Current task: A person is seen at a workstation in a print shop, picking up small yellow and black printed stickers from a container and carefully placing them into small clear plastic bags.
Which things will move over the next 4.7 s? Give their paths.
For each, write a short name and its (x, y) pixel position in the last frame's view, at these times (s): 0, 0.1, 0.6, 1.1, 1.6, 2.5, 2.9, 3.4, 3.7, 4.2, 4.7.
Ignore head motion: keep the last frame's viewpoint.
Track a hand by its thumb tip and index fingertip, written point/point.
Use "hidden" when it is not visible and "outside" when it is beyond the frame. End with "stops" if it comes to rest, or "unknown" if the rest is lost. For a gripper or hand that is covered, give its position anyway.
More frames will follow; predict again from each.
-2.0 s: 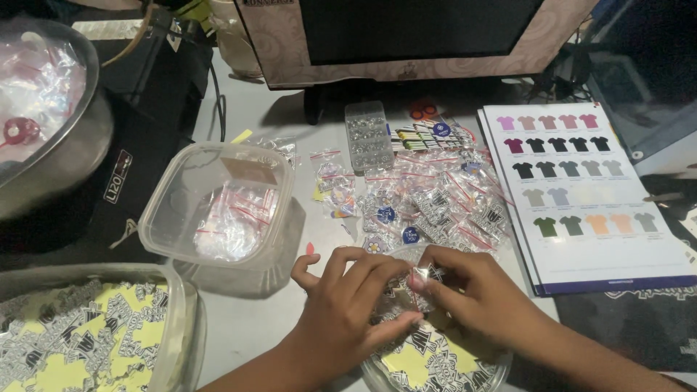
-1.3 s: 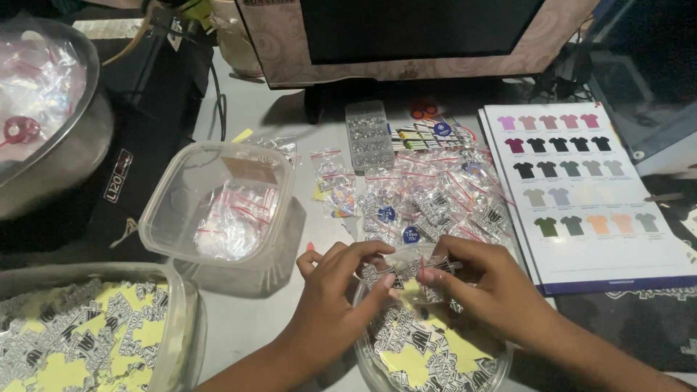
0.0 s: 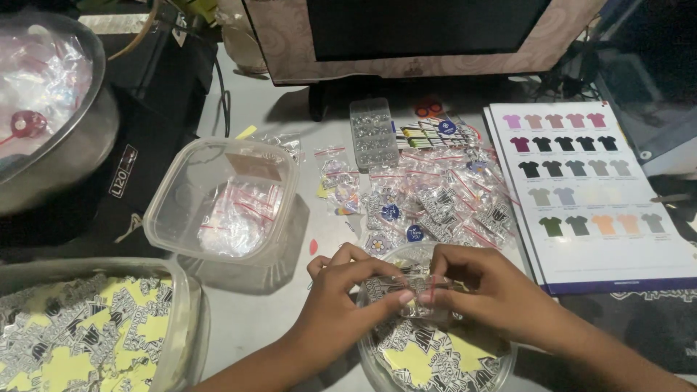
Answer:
small clear zip bag with red seal: (403, 294) (404, 296) (408, 299) (409, 280) (415, 281) (420, 285) (420, 287) (420, 287) (417, 287) (414, 279) (411, 284)
black and white logo sticker with yellow backing: (401, 294) (402, 295) (406, 298) (407, 281) (410, 282) (413, 284) (413, 285) (415, 286) (412, 285) stops
left hand: (409, 300)/(402, 281) (410, 302)/(405, 277) (403, 291)/(399, 285) (398, 288)/(401, 242) (409, 299)/(405, 252) (396, 287)/(411, 262) (397, 288)/(405, 264) (399, 292)/(408, 267) (406, 300)/(406, 269) (397, 285)/(388, 252) (390, 277)/(386, 271)
right hand: (420, 298)/(438, 294) (422, 299)/(443, 293) (419, 300)/(418, 297) (427, 286)/(441, 287) (427, 279)/(444, 284) (430, 290)/(463, 296) (430, 293)/(450, 298) (431, 299)/(450, 300) (430, 295)/(451, 297) (434, 279)/(414, 263) (424, 290)/(416, 270)

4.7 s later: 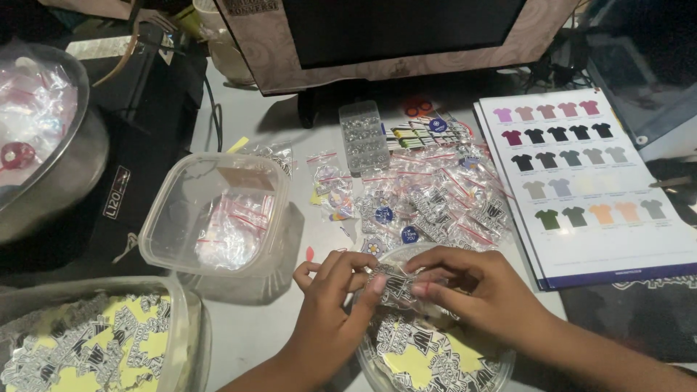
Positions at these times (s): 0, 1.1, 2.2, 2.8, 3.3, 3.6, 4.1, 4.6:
small clear zip bag with red seal: (403, 287) (402, 294) (380, 286) (383, 281) (393, 286) (398, 288) (405, 288) (406, 292)
black and white logo sticker with yellow backing: (400, 285) (414, 297) (417, 290) (425, 274) (418, 285) (414, 286) (413, 290) (414, 295)
left hand: (380, 282)/(378, 276) (423, 342)/(411, 265) (406, 304)/(386, 257) (406, 301)/(393, 260) (410, 305)/(399, 270) (409, 304)/(404, 267) (408, 306)/(413, 272) (410, 312)/(412, 270)
right hand: (417, 292)/(408, 273) (415, 296)/(418, 299) (414, 306)/(419, 312) (423, 286)/(429, 264) (418, 291)/(416, 278) (417, 295)/(413, 273) (421, 286)/(415, 286) (417, 293)/(417, 283)

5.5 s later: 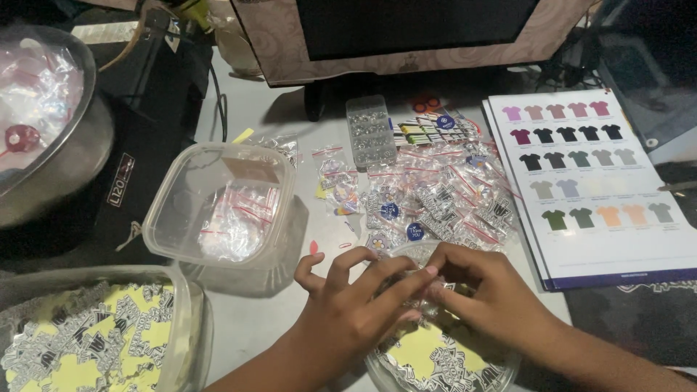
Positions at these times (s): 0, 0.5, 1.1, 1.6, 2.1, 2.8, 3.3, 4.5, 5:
small clear zip bag with red seal: (412, 289) (407, 279) (408, 298) (409, 299) (401, 293) (404, 291) (408, 287) (401, 296) (400, 299)
black and white logo sticker with yellow backing: (420, 294) (410, 282) (406, 298) (407, 300) (401, 294) (403, 292) (406, 288) (400, 297) (398, 299)
left hand: (420, 305)/(429, 269) (396, 289)/(390, 243) (410, 315)/(409, 281) (410, 311)/(406, 295) (402, 298)/(398, 282) (397, 292)/(403, 269) (401, 299)/(400, 248) (402, 297)/(401, 283) (396, 291)/(395, 280)
right hand: (425, 289)/(433, 285) (424, 290)/(435, 292) (427, 295)/(439, 296) (420, 297)/(430, 296) (427, 291)/(424, 295) (434, 291)/(435, 291) (428, 284)/(440, 287) (426, 294)/(434, 299) (426, 293)/(420, 297)

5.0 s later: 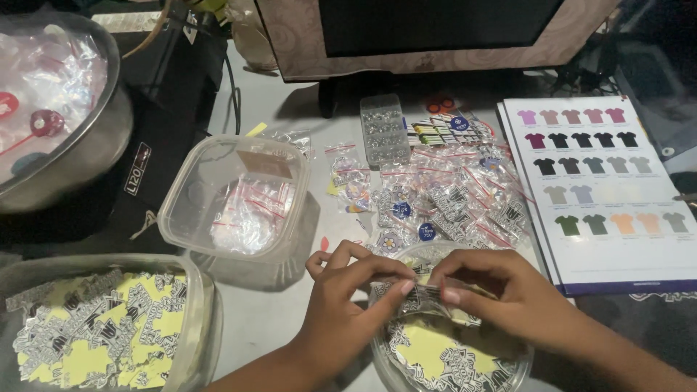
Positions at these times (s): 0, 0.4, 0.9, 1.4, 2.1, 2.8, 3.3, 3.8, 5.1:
small clear zip bag with red seal: (415, 296) (426, 277) (427, 275) (427, 279) (428, 272) (425, 263) (475, 191) (477, 189) hidden
black and white logo sticker with yellow backing: (413, 296) (418, 279) (421, 277) (421, 281) (420, 276) (414, 267) (466, 193) (469, 193) hidden
left hand: (412, 288)/(411, 278) (404, 286)/(411, 251) (403, 281)/(414, 250) (404, 283)/(415, 246) (405, 281)/(411, 251) (403, 275)/(398, 248) (391, 271)/(390, 245) (383, 268)/(385, 240) (291, 220)/(284, 214)
right hand: (441, 292)/(434, 296) (450, 281)/(449, 278) (449, 280)/(438, 261) (447, 278)/(437, 276) (446, 273)/(442, 276) (478, 255)/(448, 250) (505, 182)/(500, 173) (507, 181)/(519, 154) (496, 233)/(508, 216)

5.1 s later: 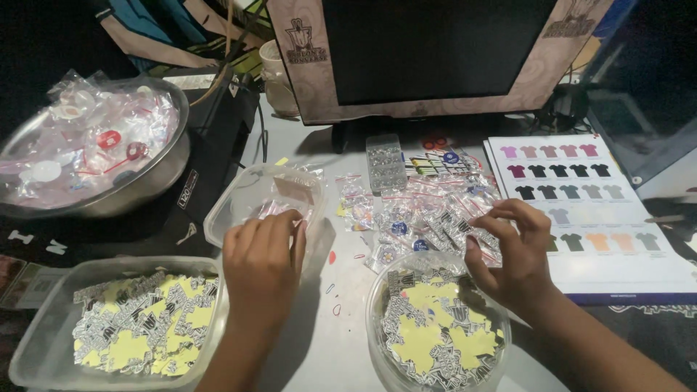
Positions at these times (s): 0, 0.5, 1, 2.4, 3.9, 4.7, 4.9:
small clear zip bag with red seal: (290, 223) (406, 266) (404, 263) (403, 279) (405, 267) (393, 271) (392, 279)
left hand: (303, 222)/(298, 217) (395, 278)/(392, 276) (398, 281)/(399, 278) (410, 307)/(407, 267) (390, 278)/(395, 262) (413, 305)/(390, 249) (407, 297)/(394, 260)
right hand: (470, 240)/(477, 224) (432, 289)/(427, 265) (427, 288)/(411, 275) (408, 312)/(416, 288) (431, 280)/(423, 280) (426, 291)/(414, 282) (420, 304)/(405, 289)

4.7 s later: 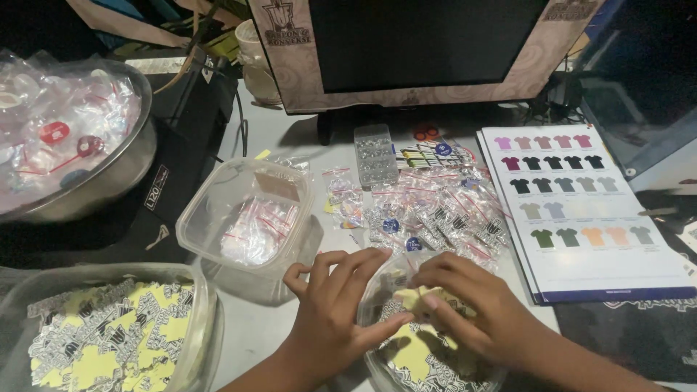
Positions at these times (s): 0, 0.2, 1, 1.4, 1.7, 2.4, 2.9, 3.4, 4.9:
small clear zip bag with red seal: (390, 279) (388, 287) (393, 265) (379, 260) (387, 259) (404, 270) (415, 269) (428, 291) (405, 265)
black and white logo sticker with yellow backing: (414, 297) (416, 306) (422, 271) (424, 256) (416, 252) (419, 267) (424, 271) (434, 300) (413, 264)
left hand: (412, 316)/(386, 255) (405, 306)/(391, 267) (419, 285)/(402, 238) (400, 275)/(388, 236) (404, 278)/(395, 240) (406, 278)/(411, 245) (417, 284)/(418, 257) (444, 298)/(440, 275) (414, 281)/(404, 242)
right hand: (426, 300)/(412, 289) (420, 315)/(403, 297) (418, 296)/(429, 300) (433, 264)/(435, 261) (427, 270)/(431, 267) (428, 272)/(433, 275) (421, 273)/(431, 271) (430, 294)/(419, 284) (428, 262)/(435, 252)

